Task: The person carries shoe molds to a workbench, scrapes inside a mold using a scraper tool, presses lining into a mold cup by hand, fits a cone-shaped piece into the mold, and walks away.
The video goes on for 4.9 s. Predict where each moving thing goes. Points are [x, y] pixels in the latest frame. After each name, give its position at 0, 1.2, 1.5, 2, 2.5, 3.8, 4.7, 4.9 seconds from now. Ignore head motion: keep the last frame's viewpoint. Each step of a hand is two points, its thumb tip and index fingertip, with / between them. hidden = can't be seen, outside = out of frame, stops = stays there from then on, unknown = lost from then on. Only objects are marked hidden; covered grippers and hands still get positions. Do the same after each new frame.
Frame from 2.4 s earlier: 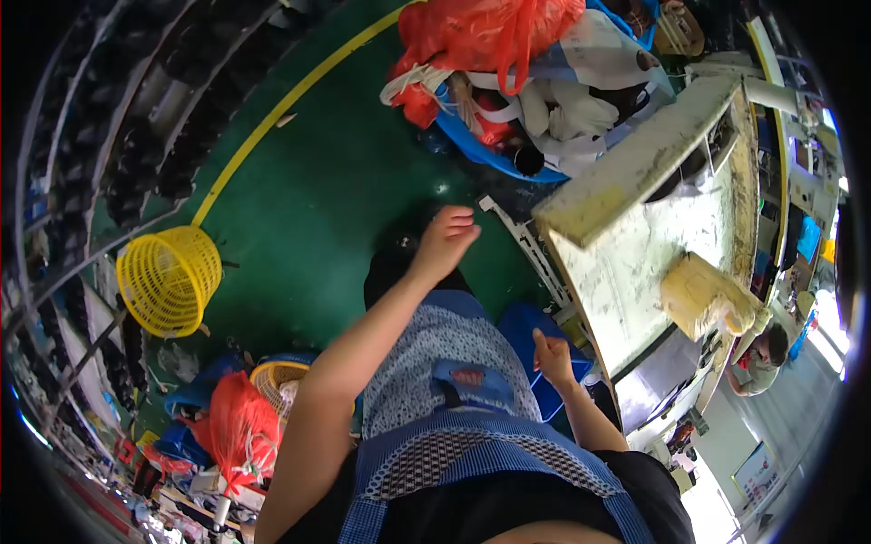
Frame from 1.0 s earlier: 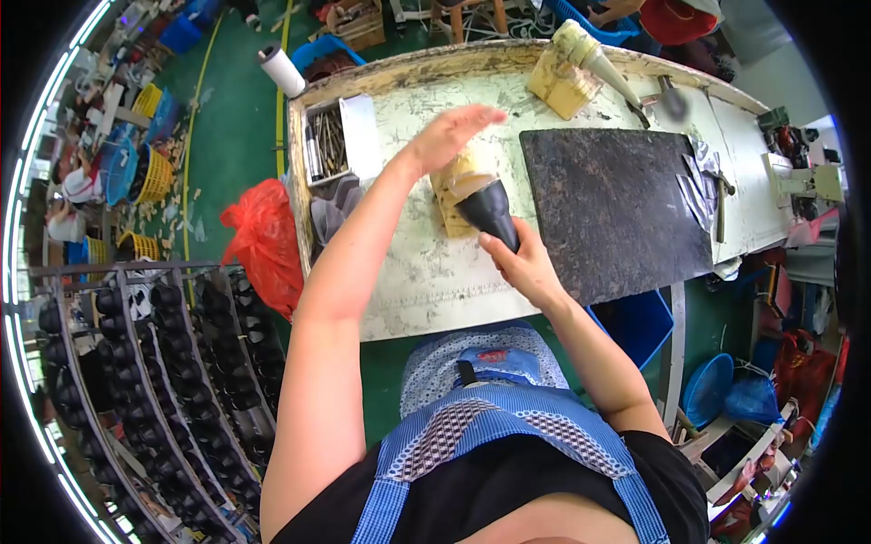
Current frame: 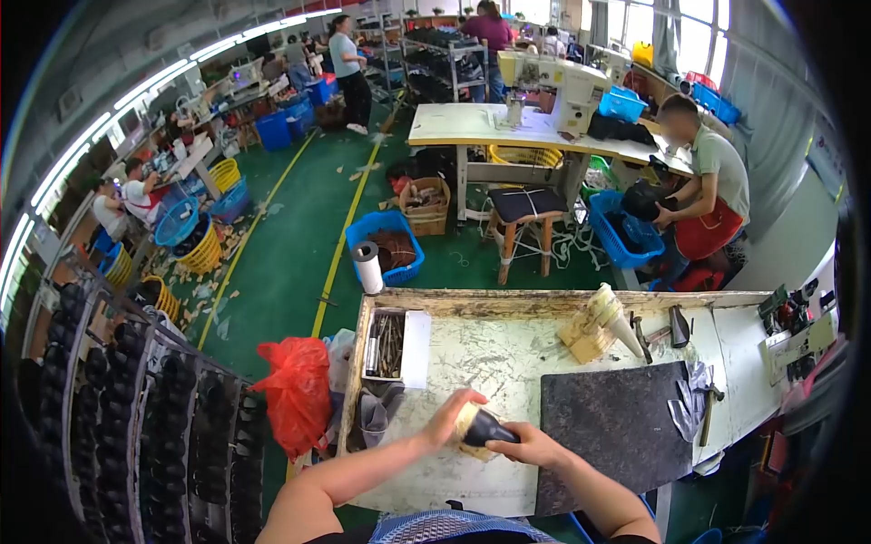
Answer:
black cone-shaped mold on taped wooden base: [479, 430] [480, 442] [477, 438] [481, 427] [501, 456] [468, 457] [489, 453] [468, 478]
left hand: [466, 389]/[485, 401] [465, 393]/[481, 409] [469, 396]/[487, 400] [465, 354]/[483, 366] [495, 384]/[522, 403] [442, 408]/[474, 403] [459, 385]/[477, 388] [485, 396]/[515, 421]
right hand: [491, 442]/[496, 443] [489, 465]/[493, 463] [486, 469]/[495, 464] [506, 428]/[507, 447] [529, 453]/[523, 471] [488, 498]/[496, 473] [529, 456]/[504, 473] [495, 500]/[494, 497]

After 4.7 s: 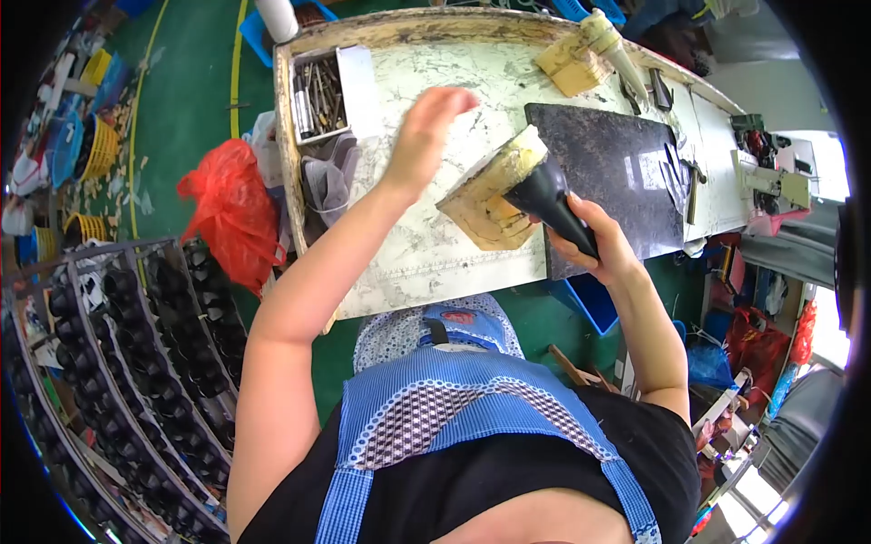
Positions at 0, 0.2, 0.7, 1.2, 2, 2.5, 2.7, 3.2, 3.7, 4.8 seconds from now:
black cone-shaped mold on taped wooden base: [514, 194] [505, 235] [511, 343] [540, 333] [502, 312] [454, 188] [452, 183] hidden hidden hidden
left hand: [453, 96]/[475, 103] [515, 93]/[554, 139] [502, 224]/[552, 210] [539, 271]/[578, 256] [563, 253]/[567, 227] [553, 245]/[556, 219] [551, 243]/[554, 219] [557, 247]/[565, 233] [656, 298]/[658, 315] [482, 441]/[481, 428]
right hand: [575, 194]/[540, 222] [561, 265]/[543, 261] [539, 388]/[527, 354] [557, 380]/[558, 357] [493, 328]/[495, 323] [444, 195]/[446, 194] [441, 192]/[448, 189] [460, 328]/[461, 327] [540, 406]/[536, 401] [470, 488]/[471, 471]

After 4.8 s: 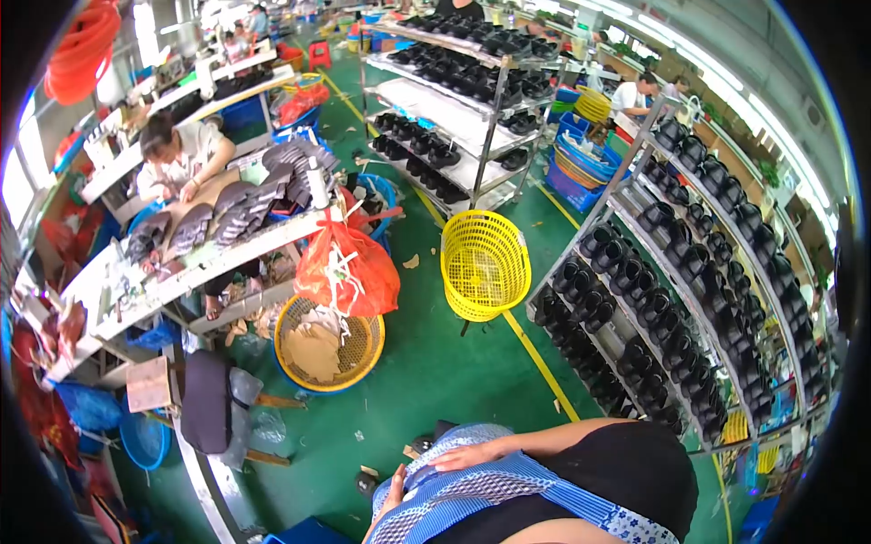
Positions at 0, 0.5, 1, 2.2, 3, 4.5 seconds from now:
left hand: [403, 469]/[397, 464] [335, 462]/[335, 456] [308, 390]/[313, 384] [405, 396]/[413, 356] [373, 446]/[369, 439] [362, 433]/[346, 437]
right hand: [439, 468]/[427, 465] [389, 487]/[385, 474] [471, 434]/[478, 414] [408, 361]/[374, 361] [405, 391]/[407, 426] [425, 435]/[427, 454]

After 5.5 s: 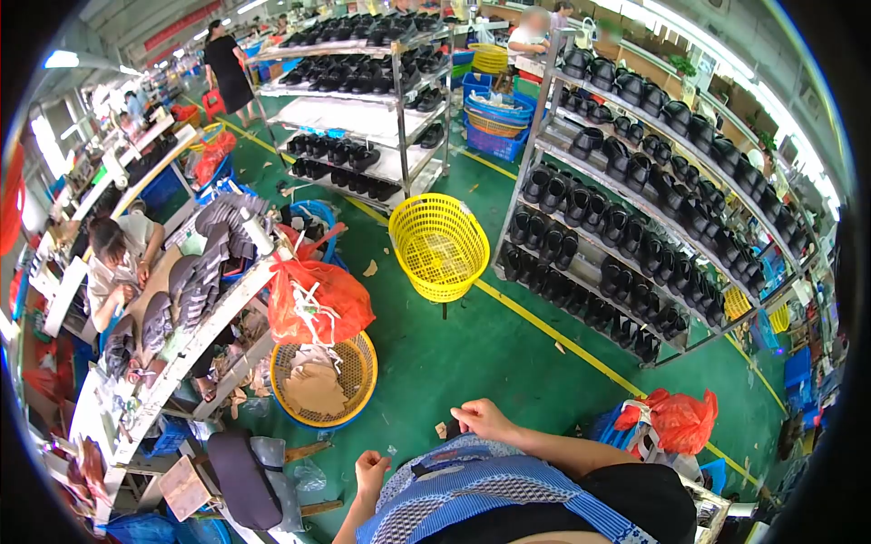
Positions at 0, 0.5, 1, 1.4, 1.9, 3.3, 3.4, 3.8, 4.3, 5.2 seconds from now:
left hand: [386, 458]/[381, 462] [392, 453]/[390, 454] [391, 453]/[390, 457] [391, 455]/[387, 454] [386, 458]/[380, 455] [364, 460]/[375, 462] [365, 458]/[375, 460] [375, 451]/[381, 456] [403, 400]/[402, 402] [382, 450]/[381, 450]
right hand: [452, 414]/[465, 427] [453, 420]/[452, 424] [449, 428]/[452, 432] [450, 430]/[454, 433] [454, 432]/[456, 434] [462, 436]/[465, 438] [463, 435]/[466, 437] [471, 436]/[475, 435] [520, 457]/[522, 458] [502, 439]/[507, 438]

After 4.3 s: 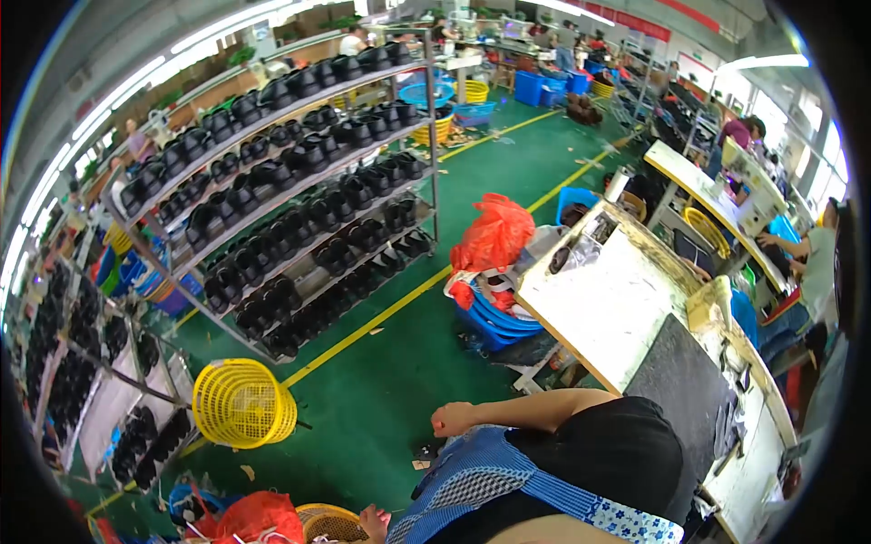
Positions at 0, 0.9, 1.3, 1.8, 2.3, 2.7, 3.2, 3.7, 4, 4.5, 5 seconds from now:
left hand: [364, 504]/[368, 505] [408, 538]/[408, 537] [444, 543]/[441, 542] outside/[435, 543] outside unknown
right hand: [436, 435]/[440, 431] [411, 448]/[414, 441] [413, 457]/[415, 450] [418, 460]/[419, 453] [242, 476]/[220, 468] unknown

